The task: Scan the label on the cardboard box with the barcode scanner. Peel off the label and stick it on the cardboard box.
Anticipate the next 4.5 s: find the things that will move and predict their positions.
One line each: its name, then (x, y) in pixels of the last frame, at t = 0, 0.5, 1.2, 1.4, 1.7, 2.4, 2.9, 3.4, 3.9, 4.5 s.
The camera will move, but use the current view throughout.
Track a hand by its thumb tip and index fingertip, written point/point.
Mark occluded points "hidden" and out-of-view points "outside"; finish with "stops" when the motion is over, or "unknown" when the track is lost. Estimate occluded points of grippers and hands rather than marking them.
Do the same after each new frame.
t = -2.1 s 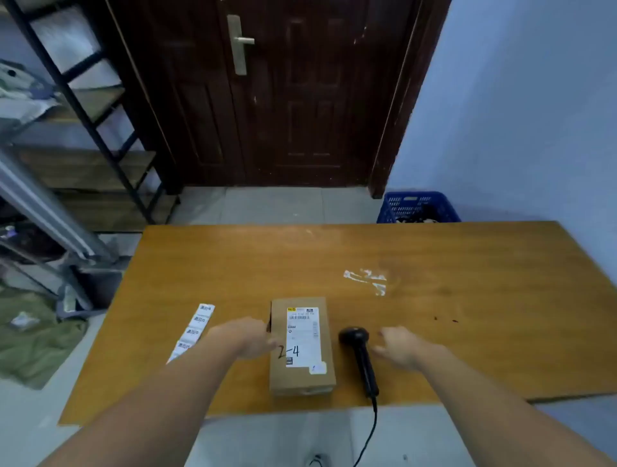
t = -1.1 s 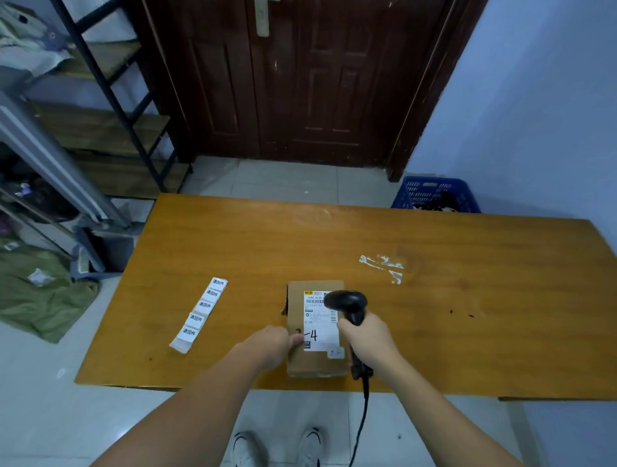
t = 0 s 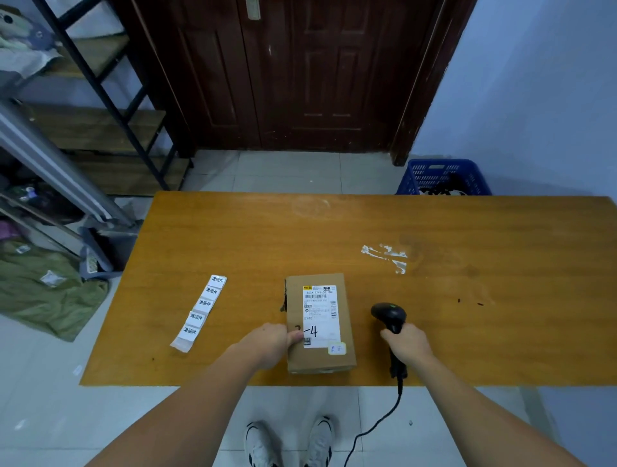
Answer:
small white sticker label: (190, 331) (190, 331) (190, 331) (190, 331) (190, 331) (190, 331) (191, 328) (196, 310) (233, 284) (298, 281)
left hand: (302, 332)/(289, 344) (299, 325)/(285, 337) (220, 269)/(211, 243) (189, 272)/(184, 249) (151, 289)/(157, 270) (170, 330)/(181, 313) (184, 344)/(196, 314) (184, 309)/(189, 303) (230, 292)/(220, 299) (293, 279)/(284, 292)
right hand: (384, 334)/(395, 345) (377, 326)/(394, 340) (255, 267)/(264, 236) (217, 275)/(230, 245) (184, 287)/(207, 274) (191, 325)/(201, 327) (191, 336)/(199, 324) (203, 309)/(208, 310) (236, 301)/(241, 291) (303, 285)/(305, 293)

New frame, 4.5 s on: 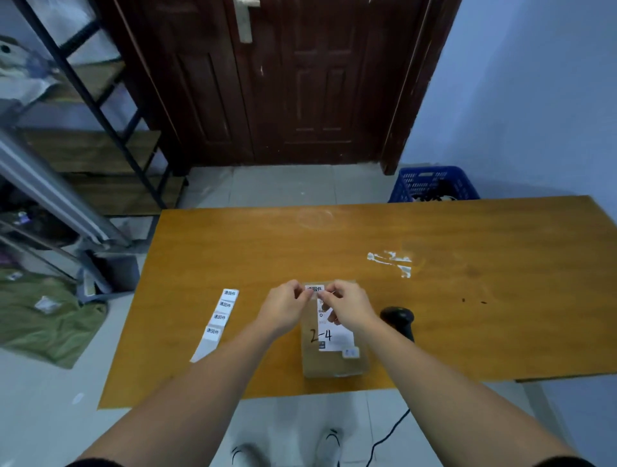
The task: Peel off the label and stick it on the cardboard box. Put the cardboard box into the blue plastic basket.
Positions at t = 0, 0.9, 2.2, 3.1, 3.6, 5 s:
cardboard box: (334, 330) (334, 330) (334, 330) (335, 312) (270, 196) hidden
small white sticker label: (315, 289) (311, 289) (311, 289) (310, 274) (225, 133) hidden
left hand: (310, 287)/(302, 301) (305, 283)/(298, 291) (304, 290)/(293, 291) (322, 307)/(310, 335) (258, 184)/(259, 203) unknown
right hand: (320, 292)/(322, 300) (315, 284)/(317, 297) (319, 293)/(325, 299) (341, 314)/(346, 316) (282, 185)/(283, 206) unknown

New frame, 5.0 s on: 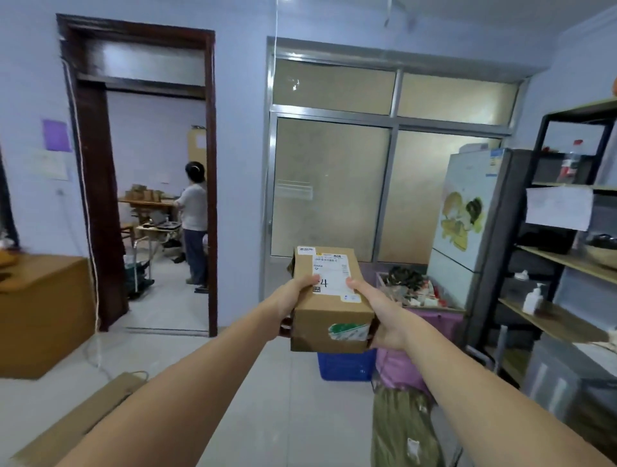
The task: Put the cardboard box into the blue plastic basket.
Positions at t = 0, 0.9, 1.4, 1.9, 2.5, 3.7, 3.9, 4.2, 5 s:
cardboard box: (329, 299) (294, 252) (277, 241) (282, 236) (277, 225) (321, 226) (327, 230) (338, 242) (339, 308)
small white sticker label: (307, 250) (279, 226) (265, 222) (274, 222) (272, 213) (322, 220) (330, 224) (343, 236) (345, 303)
left hand: (319, 275)/(313, 296) (287, 238)/(285, 252) (271, 230)/(270, 242) (277, 226)/(277, 236) (275, 216)/(274, 225) (319, 220)/(319, 228) (326, 225)/(325, 232) (338, 238)/(339, 244) (336, 306)/(337, 309)
right hand: (342, 282)/(334, 306) (303, 241)/(301, 257) (282, 233)/(283, 247) (286, 229)/(286, 241) (282, 219)/(280, 228) (325, 225)/(324, 231) (330, 229)/(330, 236) (341, 241)/(340, 248) (337, 310)/(336, 316)

